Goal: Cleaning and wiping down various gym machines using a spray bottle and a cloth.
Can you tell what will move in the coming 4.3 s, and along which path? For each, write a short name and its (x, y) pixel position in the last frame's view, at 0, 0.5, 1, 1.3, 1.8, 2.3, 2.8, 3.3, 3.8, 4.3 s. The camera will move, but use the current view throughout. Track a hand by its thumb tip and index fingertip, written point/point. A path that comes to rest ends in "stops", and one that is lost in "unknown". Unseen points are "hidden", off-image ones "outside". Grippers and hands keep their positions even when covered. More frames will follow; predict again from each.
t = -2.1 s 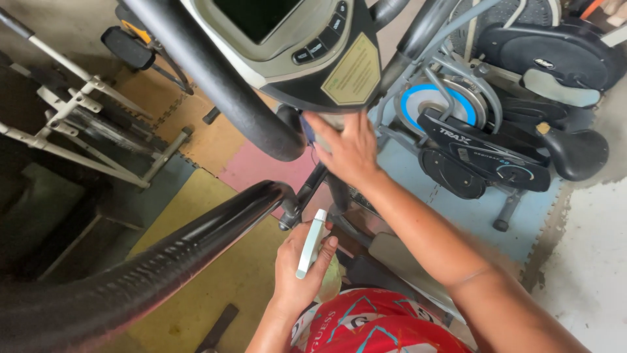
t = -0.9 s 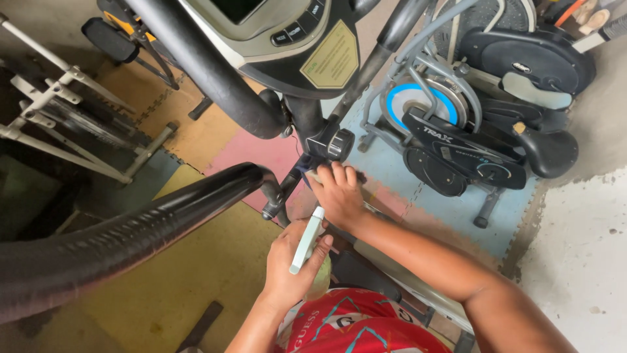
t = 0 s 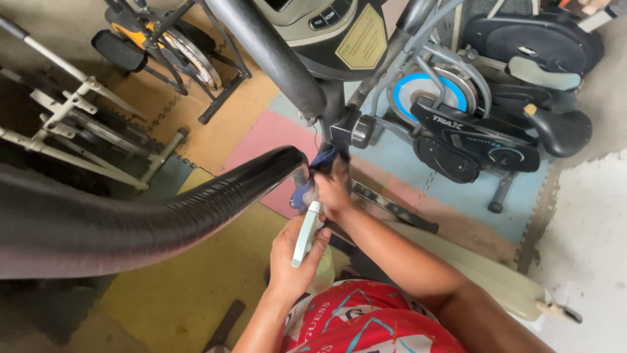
pale green spray bottle: (310, 242) (268, 247) (235, 264) (216, 248) (228, 231) (205, 234) (210, 238) (220, 243) (227, 246) (238, 262)
blue and grey cloth: (313, 178) (326, 173) (318, 163) (298, 165) (305, 211) (306, 205) (305, 200) (307, 210) (300, 206) (292, 199)
left hand: (327, 233)/(320, 221) (288, 243)/(285, 230) (243, 224)/(244, 213) (231, 227)/(232, 216) (233, 235)/(234, 220) (216, 237)/(219, 224) (222, 239)/(224, 227) (229, 247)/(233, 234) (236, 249)/(238, 235) (243, 262)/(240, 249)
right hand: (317, 169)/(335, 150) (317, 160)/(318, 160) (327, 161)/(321, 139) (278, 174)/(298, 142) (319, 212)/(311, 191) (317, 201)/(313, 190) (302, 208)/(318, 183) (305, 221)/(318, 195) (292, 208)/(317, 194) (289, 199)/(308, 187)

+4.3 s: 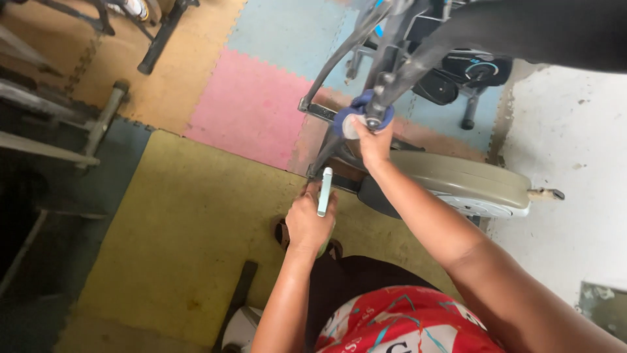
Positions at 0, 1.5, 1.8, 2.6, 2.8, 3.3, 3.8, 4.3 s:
pale green spray bottle: (324, 196) (320, 170) (318, 172) (316, 173) (317, 173) (322, 172) (331, 165) (358, 152)
blue and grey cloth: (355, 119) (340, 148) (333, 150) (327, 163) (330, 167) (322, 154) (343, 132) (369, 108)
left hand: (333, 194)/(320, 182) (324, 168)/(319, 163) (320, 172)/(316, 165) (315, 175)/(312, 169) (316, 175)/(313, 168) (321, 175)/(317, 168) (332, 166)/(323, 155) (360, 158)/(349, 147)
right hand: (351, 119)/(373, 101) (333, 149)/(341, 141) (326, 152)/(333, 146) (322, 166)/(327, 159) (324, 173)/(331, 164) (318, 159)/(324, 149) (340, 131)/(347, 125) (363, 111)/(381, 93)

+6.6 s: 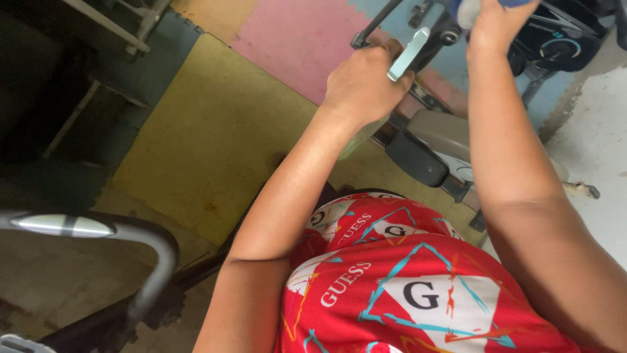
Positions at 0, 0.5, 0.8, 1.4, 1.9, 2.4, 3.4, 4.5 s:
pale green spray bottle: (403, 61) (260, 38) (236, 30) (356, 96) (407, 126) (453, 175) (507, 273) (465, 276)
blue and grey cloth: (475, 10) (338, 63) (331, 39) (377, 68) (429, 95) (481, 143) (530, 268) (467, 288)
left hand: (407, 73)/(400, 57) (274, 45)/(262, 38) (247, 38)/(236, 27) (353, 103)/(350, 92) (405, 137)/(397, 120) (443, 181)/(442, 167) (506, 282)/(506, 268) (464, 275)/(468, 278)
right hand: outside (335, 60)/(338, 41) (343, 24)/outside (416, 63)/(388, 45) (473, 95)/(447, 75) (528, 154)/(500, 124) (554, 303)/(547, 268) (463, 313)/(465, 295)

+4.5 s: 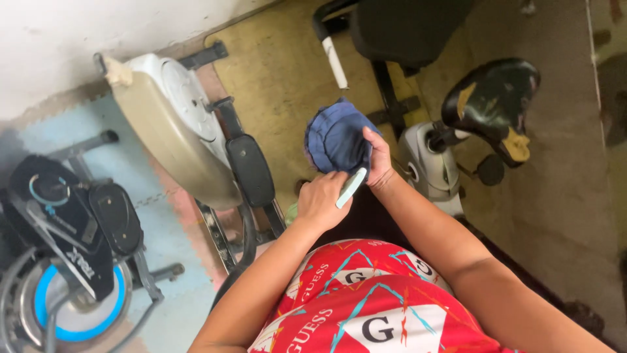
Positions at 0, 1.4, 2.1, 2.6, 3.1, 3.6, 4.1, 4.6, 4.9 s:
pale green spray bottle: (348, 189) (484, 143) (506, 134) (503, 126) (499, 138) (463, 121) (382, 90) (313, 72) (295, 65)
blue and grey cloth: (338, 139) (489, 102) (499, 52) (475, 104) (513, 51) (522, 68) (434, 68) (336, 53) (321, 57)
left hand: (349, 193)/(346, 184) (491, 149)/(489, 134) (512, 139)/(510, 121) (505, 132)/(511, 114) (500, 142)/(507, 127) (464, 127)/(470, 113) (384, 97)/(390, 83) (318, 72)/(318, 61) (301, 65)/(303, 54)
right hand: (365, 127)/(340, 124) (462, 119)/(486, 90) (489, 54)/(499, 68) (455, 130)/(457, 108) (501, 52)/(511, 52) (496, 68)/(521, 60) (426, 85)/(436, 53) (327, 71)/(335, 45) (325, 73)/(323, 44)

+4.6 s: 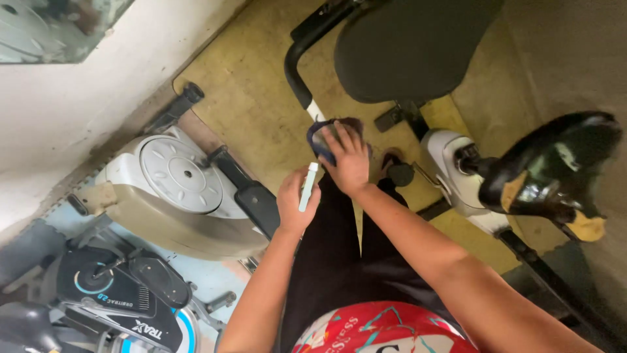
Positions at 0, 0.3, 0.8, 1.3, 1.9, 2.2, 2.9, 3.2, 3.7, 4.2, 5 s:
pale green spray bottle: (309, 187) (285, 177) (297, 164) (308, 155) (278, 138) (280, 122) (277, 101) (273, 94) (274, 75) (271, 83) (267, 107)
blue and grey cloth: (330, 137) (312, 125) (327, 123) (349, 149) (299, 89) (293, 83) (293, 61) (275, 53) (310, 45) (306, 38) (289, 52)
left hand: (315, 184)/(311, 169) (292, 174)/(290, 159) (302, 161)/(298, 146) (314, 154)/(311, 140) (282, 134)/(277, 119) (285, 118)/(277, 103) (279, 96)/(269, 81) (277, 89)/(264, 72) (278, 73)/(266, 54) (277, 79)/(266, 61) (273, 102)/(264, 87)
right hand: (324, 160)/(327, 130) (322, 141)/(311, 110) (327, 125)/(327, 128) (345, 161)/(356, 138) (303, 104)/(293, 90) (295, 101)/(288, 84) (285, 67)/(288, 46) (282, 80)/(262, 41) (323, 58)/(300, 45) (321, 56)/(309, 15) (303, 70)/(290, 42)

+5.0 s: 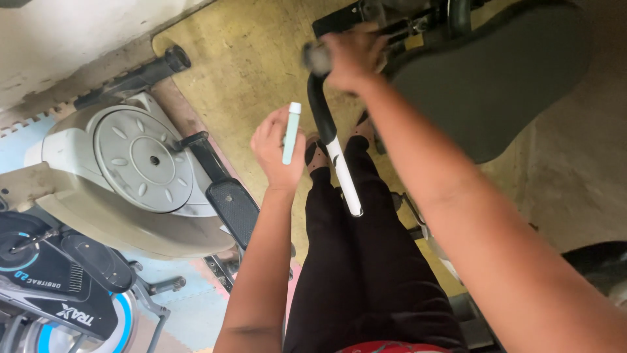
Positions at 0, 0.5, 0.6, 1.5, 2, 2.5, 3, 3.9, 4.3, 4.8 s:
pale green spray bottle: (291, 135) (296, 149) (316, 152) (442, 125) (529, 97) (557, 85) (557, 89) (489, 114) (496, 48) (531, 68)
blue and grey cloth: (320, 56) (330, 144) (337, 173) (445, 78) outside (533, 13) (579, 21) (507, 90) (525, 20) (405, 103)
left hand: (300, 131)/(294, 110) (302, 140)/(295, 117) (323, 141)/(317, 117) (463, 116)/(457, 90) (545, 94)/(564, 57) (577, 84)/(588, 45) (573, 89)/(597, 53) (499, 122)/(529, 94) (518, 59)/(518, 24) (554, 76)/(558, 42)
right hand: (333, 82)/(325, 43) (331, 176)/(316, 142) (347, 194)/(328, 163) (415, 89)/(442, 57) outside (498, 39)/outside (582, 23)/(580, 40) (467, 106)/(520, 73) (480, 38)/(536, 6) (369, 124)/(384, 99)

